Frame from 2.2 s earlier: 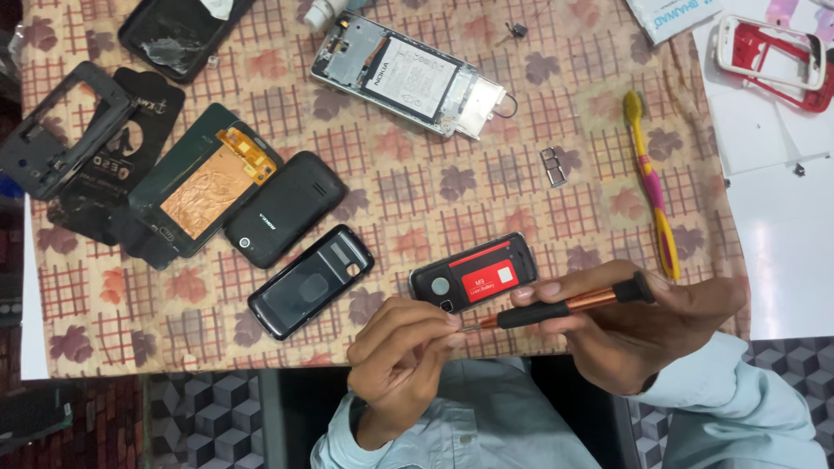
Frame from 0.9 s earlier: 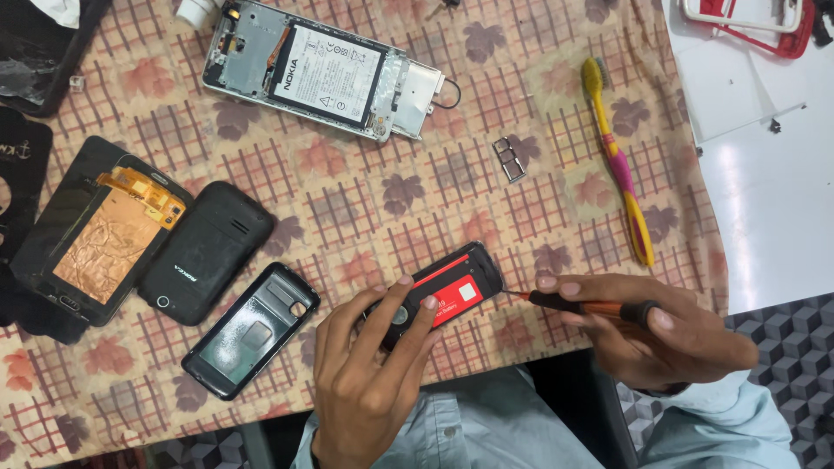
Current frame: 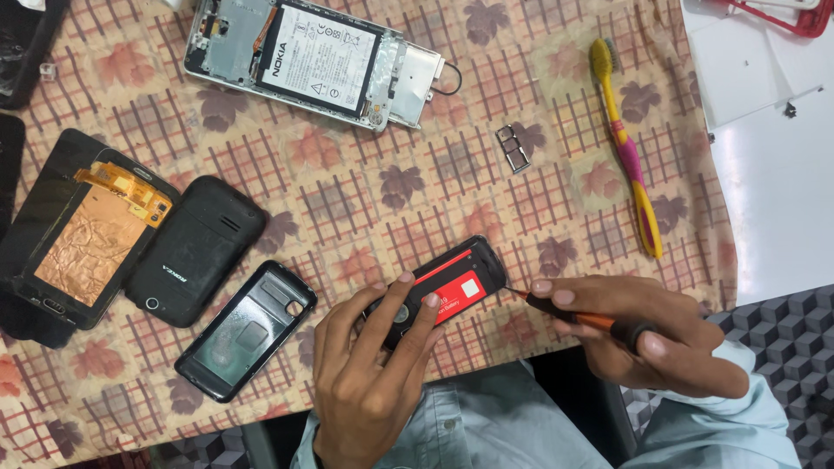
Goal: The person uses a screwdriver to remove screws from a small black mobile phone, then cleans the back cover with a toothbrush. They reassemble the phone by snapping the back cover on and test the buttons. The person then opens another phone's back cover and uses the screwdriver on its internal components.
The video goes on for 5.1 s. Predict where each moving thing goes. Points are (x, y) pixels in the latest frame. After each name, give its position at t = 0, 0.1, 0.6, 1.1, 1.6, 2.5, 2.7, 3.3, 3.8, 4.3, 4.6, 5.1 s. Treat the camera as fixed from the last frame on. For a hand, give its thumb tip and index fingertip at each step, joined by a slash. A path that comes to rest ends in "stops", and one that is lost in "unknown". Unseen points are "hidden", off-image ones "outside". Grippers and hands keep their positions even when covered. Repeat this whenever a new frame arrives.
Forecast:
black and orange screwdriver: (581, 317) (581, 321) (557, 325) (551, 330) (565, 329) (555, 327) (554, 332) (541, 331) (553, 313) (546, 329) (541, 333) (551, 326)
right hand: (565, 314)/(591, 305) (580, 318)/(621, 321) (611, 356)/(542, 294) (537, 338)/(578, 356) (563, 333)/(545, 291) (507, 322)/(539, 288) (530, 320)/(556, 311) (540, 324)/(525, 298) (513, 318)/(595, 322) (526, 317)/(595, 345) (506, 316)/(569, 360) (540, 307)/(594, 329)

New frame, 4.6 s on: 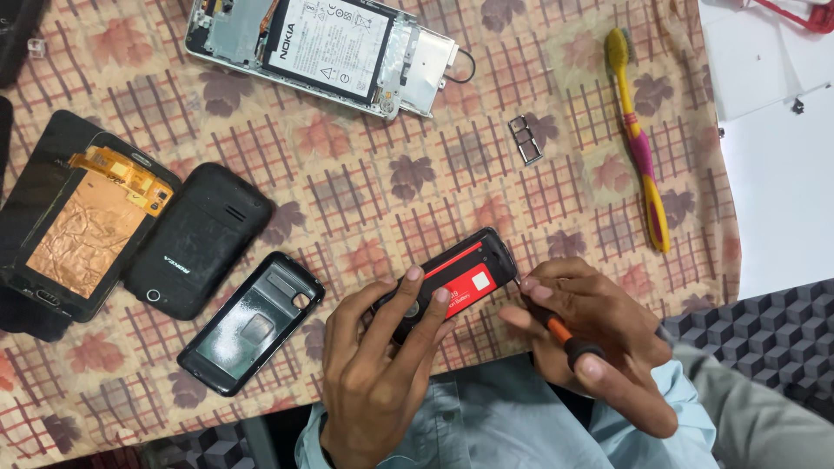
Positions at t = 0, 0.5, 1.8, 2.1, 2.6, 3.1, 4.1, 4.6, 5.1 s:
black and orange screwdriver: (554, 324) (561, 317) (650, 334) (503, 407) (153, 379) (133, 374) (356, 299) stops
left hand: (433, 333)/(441, 292) (435, 331)/(441, 291) (426, 346)/(426, 309) (419, 365)/(403, 332) (404, 369)/(395, 342) (397, 359)/(394, 341) (343, 397)/(300, 400) (339, 382)/(317, 389) (345, 387)/(326, 401)
right hand: (514, 307)/(587, 351) (547, 298)/(608, 320) (623, 359)/(715, 368) (496, 412)/(542, 415) (194, 391)/(93, 339) (169, 389)/(77, 335) (356, 316)/(372, 194) stops

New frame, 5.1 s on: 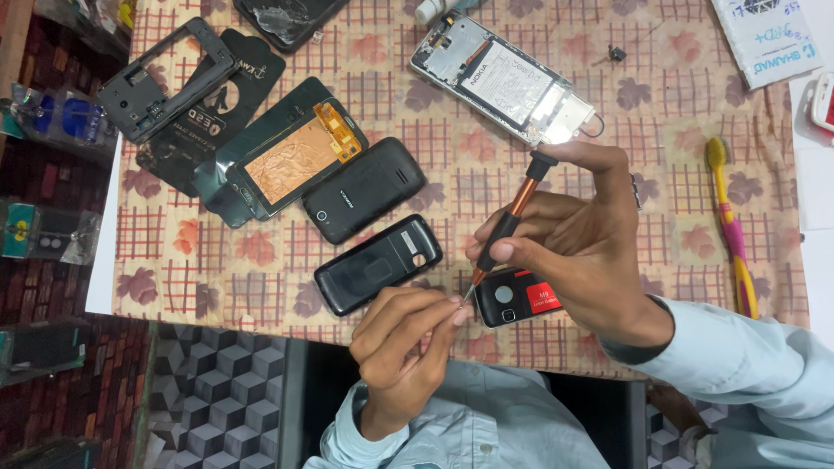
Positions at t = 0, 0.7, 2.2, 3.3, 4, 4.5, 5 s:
black and orange screwdriver: (509, 223) (511, 228) (540, 261) (536, 266) (536, 304) (532, 311) (540, 294)
left hand: (463, 306)/(453, 301) (460, 307)/(452, 297) (449, 318)/(445, 307) (454, 324)/(442, 320) (454, 317)/(442, 312) (454, 314)/(444, 310) (441, 316)/(441, 310)
right hand: (500, 239)/(547, 151) (500, 245)/(551, 160) (521, 275)/(608, 198) (526, 286)/(604, 213) (573, 300)/(517, 300) (520, 324)/(526, 287) (598, 305)/(542, 307)

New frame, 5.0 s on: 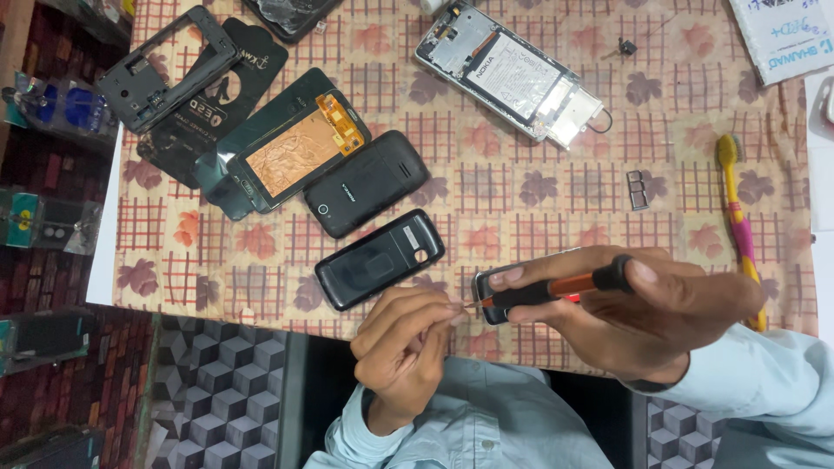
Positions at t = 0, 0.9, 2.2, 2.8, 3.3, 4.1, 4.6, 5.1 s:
black and orange screwdriver: (547, 289) (550, 268) (549, 264) (547, 264) (546, 261) (545, 262) (548, 259) (542, 254)
left hand: (446, 310)/(448, 304) (447, 309)/(444, 309) (448, 309)/(442, 309) (444, 310)/(440, 310) (445, 310)/(442, 311) (438, 309)/(439, 309) (451, 322)/(438, 321) (442, 320)/(423, 322)
right hand: (607, 301)/(549, 302) (532, 286)/(625, 213) (535, 282)/(563, 217) (530, 279)/(625, 199) (526, 274)/(619, 195) (527, 273)/(625, 195) (526, 271)/(624, 200) (525, 267)/(617, 212)

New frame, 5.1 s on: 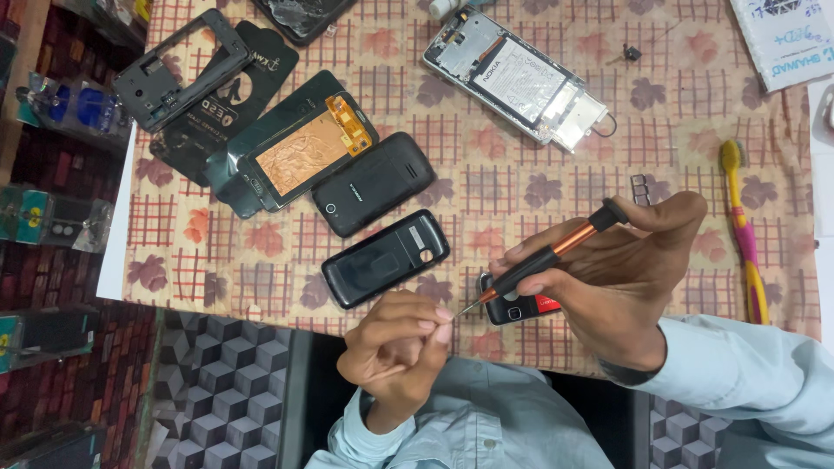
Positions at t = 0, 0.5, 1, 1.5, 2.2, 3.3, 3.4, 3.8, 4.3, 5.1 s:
black and orange screwdriver: (546, 255) (544, 255) (542, 255) (570, 246) (554, 282) (549, 286) stops
left hand: (446, 320)/(427, 321) (453, 322)/(431, 320) (442, 321)/(427, 323) (452, 323)/(434, 316) (434, 313)/(414, 307) (446, 317)/(395, 291) (445, 318)/(391, 291) (448, 325)/(379, 292) (446, 322)/(378, 295) (452, 326)/(393, 304)
right hand: (529, 268)/(621, 215) (526, 269)/(619, 214) (525, 272)/(612, 213) (549, 255)/(651, 203) (530, 295)/(633, 225) (535, 298)/(654, 248) (532, 284)/(661, 229) (531, 295)/(649, 222) (534, 317)/(529, 297) (522, 286)/(594, 224)

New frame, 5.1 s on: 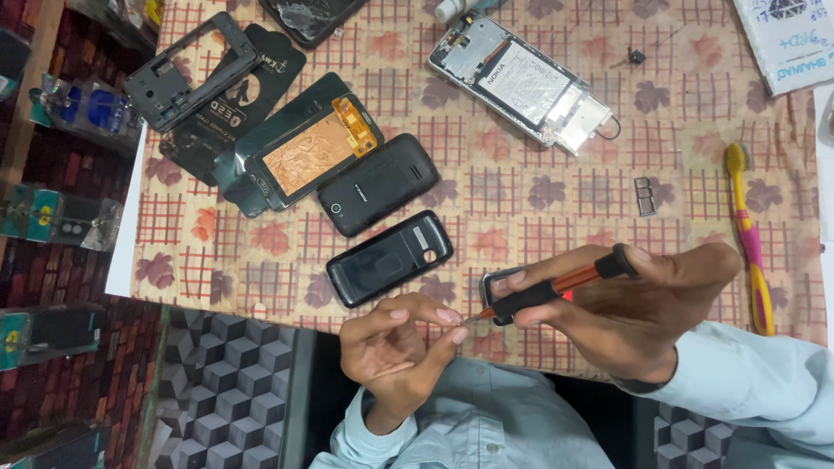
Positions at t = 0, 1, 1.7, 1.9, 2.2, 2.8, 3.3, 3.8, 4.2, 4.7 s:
black and orange screwdriver: (551, 287) (707, 246) (686, 245) (682, 243) (678, 242) (664, 251) (653, 253) (665, 248) (651, 258) (661, 247)
left hand: (458, 330)/(400, 308) (531, 331)/(542, 283) (529, 331)/(543, 287) (528, 330)/(541, 289) (526, 329)/(541, 288) (518, 327)/(539, 291) (522, 325)/(539, 290) (517, 329)/(539, 291) stops
right hand: (528, 290)/(601, 229) (674, 279)/(794, 242) (671, 261)/(766, 227) (667, 261)/(753, 229) (658, 269)/(744, 219) (632, 267)/(706, 224) (614, 274)/(693, 226) (633, 279)/(704, 224) (623, 272)/(690, 233) (607, 276)/(713, 214)

